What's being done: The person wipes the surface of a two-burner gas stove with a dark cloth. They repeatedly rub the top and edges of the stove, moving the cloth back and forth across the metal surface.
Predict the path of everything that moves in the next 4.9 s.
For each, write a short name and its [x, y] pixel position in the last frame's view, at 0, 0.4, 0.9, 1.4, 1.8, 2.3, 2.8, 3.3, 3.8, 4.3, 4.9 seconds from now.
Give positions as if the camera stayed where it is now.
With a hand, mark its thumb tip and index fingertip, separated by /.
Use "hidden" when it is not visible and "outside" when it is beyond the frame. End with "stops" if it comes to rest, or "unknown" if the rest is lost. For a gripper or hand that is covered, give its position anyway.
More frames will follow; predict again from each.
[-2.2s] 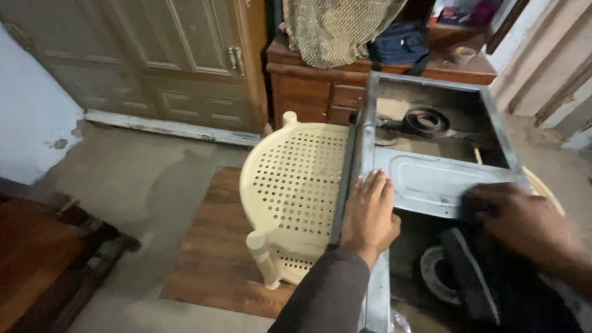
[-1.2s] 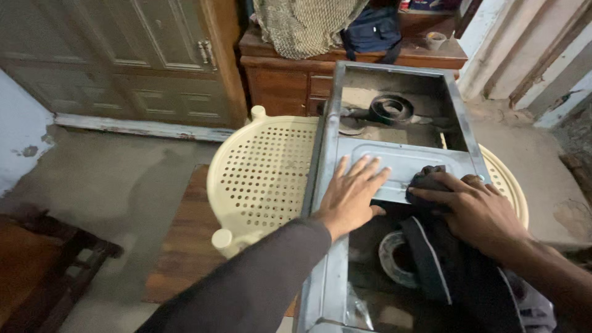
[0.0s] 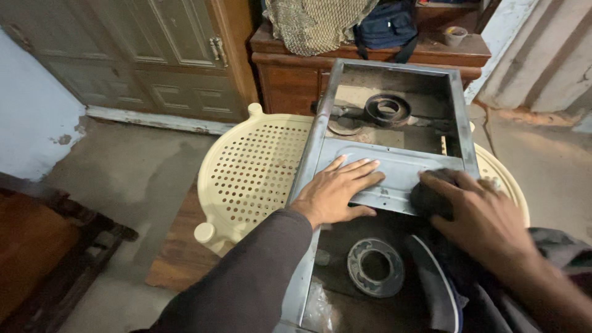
dark cloth: [481, 273] [477, 278] [465, 292] outside outside outside outside outside outside outside outside
left hand: [375, 217]/[381, 175] [376, 217]/[383, 174] [371, 212]/[385, 174] [378, 307]/[377, 230] [368, 295]/[375, 230] [365, 303]/[373, 228] [359, 294]/[370, 226] [361, 300]/[371, 226] [359, 309]/[362, 210] [355, 283]/[369, 210] [350, 292]/[365, 218]
right hand: [439, 215]/[427, 173] [421, 226]/[409, 193] [424, 239]/[408, 204] [416, 299]/[409, 236] [414, 308]/[393, 259] [410, 307]/[384, 260] [410, 307]/[387, 262] [399, 298]/[382, 249] [383, 292]/[372, 251] [383, 299]/[370, 261] [381, 295]/[369, 256]

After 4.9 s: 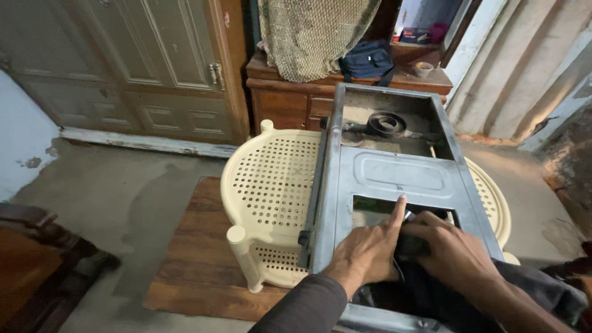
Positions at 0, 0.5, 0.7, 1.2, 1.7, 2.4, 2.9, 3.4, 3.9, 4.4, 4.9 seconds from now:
dark cloth: [458, 291] [458, 297] [462, 294] [463, 288] [463, 291] [482, 305] [474, 305] [481, 301] [484, 301] [467, 296] [471, 298]
left hand: [386, 261]/[392, 198] [392, 259]/[401, 193] [395, 268]/[398, 195] [381, 239]/[402, 193] [386, 248]/[401, 194] [394, 273]/[395, 207] [391, 269]/[392, 206] [386, 257]/[389, 199] [390, 258]/[391, 191] [397, 268]/[386, 200] [396, 270]/[381, 201]
right hand: [414, 257]/[399, 228] [402, 268]/[396, 234] [389, 274]/[396, 229] [415, 245]/[411, 220] [413, 248]/[411, 222] [425, 251]/[440, 229] [411, 273]/[416, 240] [424, 275]/[421, 248] [420, 276]/[417, 248] [421, 280]/[417, 249] [420, 272]/[417, 246]

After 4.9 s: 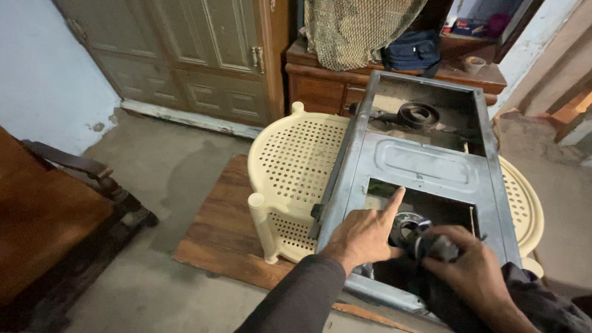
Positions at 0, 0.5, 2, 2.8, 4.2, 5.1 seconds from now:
dark cloth: [476, 296] [493, 304] [395, 325] outside outside [363, 279]
left hand: [400, 255]/[396, 185] [405, 253]/[398, 181] [332, 287]/[357, 267] [334, 298]/[346, 276] [342, 307]/[346, 276] [297, 194]/[312, 198]
right hand: [426, 261]/[428, 236] [450, 270]/[454, 240] [380, 296]/[400, 267] [429, 331]/[453, 306] [380, 315]/[400, 290] [324, 228]/[322, 206]

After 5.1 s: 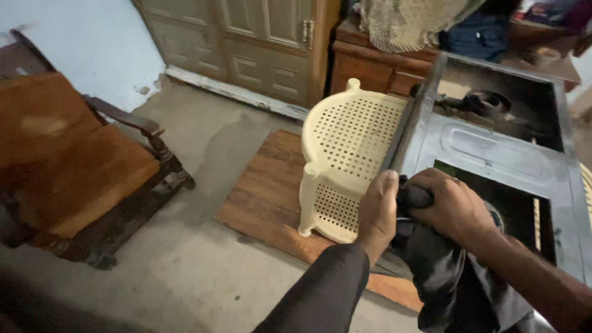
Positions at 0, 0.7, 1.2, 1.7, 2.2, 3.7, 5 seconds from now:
dark cloth: [453, 268] [452, 263] [449, 242] [452, 257] [444, 252] [375, 216] [379, 211]
left hand: [392, 174]/[397, 180] [407, 181]/[394, 176] [404, 179]/[396, 174] [411, 183]/[401, 177] [407, 179]/[400, 179] [386, 132]/[385, 121] [377, 129]/[382, 119]
right hand: [412, 212]/[410, 189] [419, 216]/[414, 194] [420, 178]/[413, 158] [422, 198]/[413, 176] [417, 200]/[411, 187] [383, 180]/[396, 157] [386, 179]/[393, 159]

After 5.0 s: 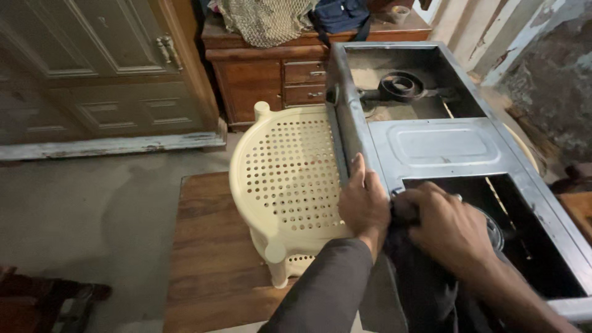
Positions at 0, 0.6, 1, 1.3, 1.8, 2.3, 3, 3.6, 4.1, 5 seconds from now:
dark cloth: [430, 273] [434, 266] [436, 271] [435, 257] [433, 256] [426, 242] [422, 206] [422, 187] [454, 204] outside
left hand: [368, 171]/[358, 153] [367, 172]/[355, 156] [367, 172]/[352, 157] [367, 173]/[356, 158] [369, 173]/[355, 157] [360, 171]/[352, 151] [367, 170]/[359, 153] [378, 156]/[363, 147] [381, 156]/[372, 145] outside
right hand: [413, 229]/[403, 199] [404, 206]/[395, 177] [404, 213]/[395, 183] [396, 185]/[391, 163] [400, 191]/[385, 170] [392, 194]/[376, 174] [389, 158]/[369, 146] [389, 137]/[372, 117] [415, 164]/[397, 146] outside

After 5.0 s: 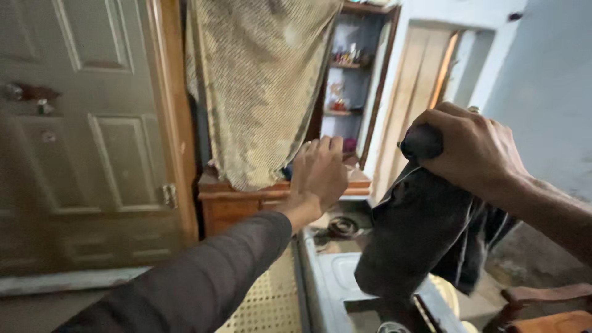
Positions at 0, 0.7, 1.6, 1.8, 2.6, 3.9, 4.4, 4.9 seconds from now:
dark cloth: [430, 222] outside [552, 49] [530, 53] [505, 75] [536, 201] [514, 271] [515, 314]
left hand: [342, 160]/[337, 150] [457, 46]/[467, 18] outside outside outside outside outside outside
right hand: [417, 158]/[418, 132] [589, 38]/outside outside outside outside outside [547, 299]/[582, 309] outside

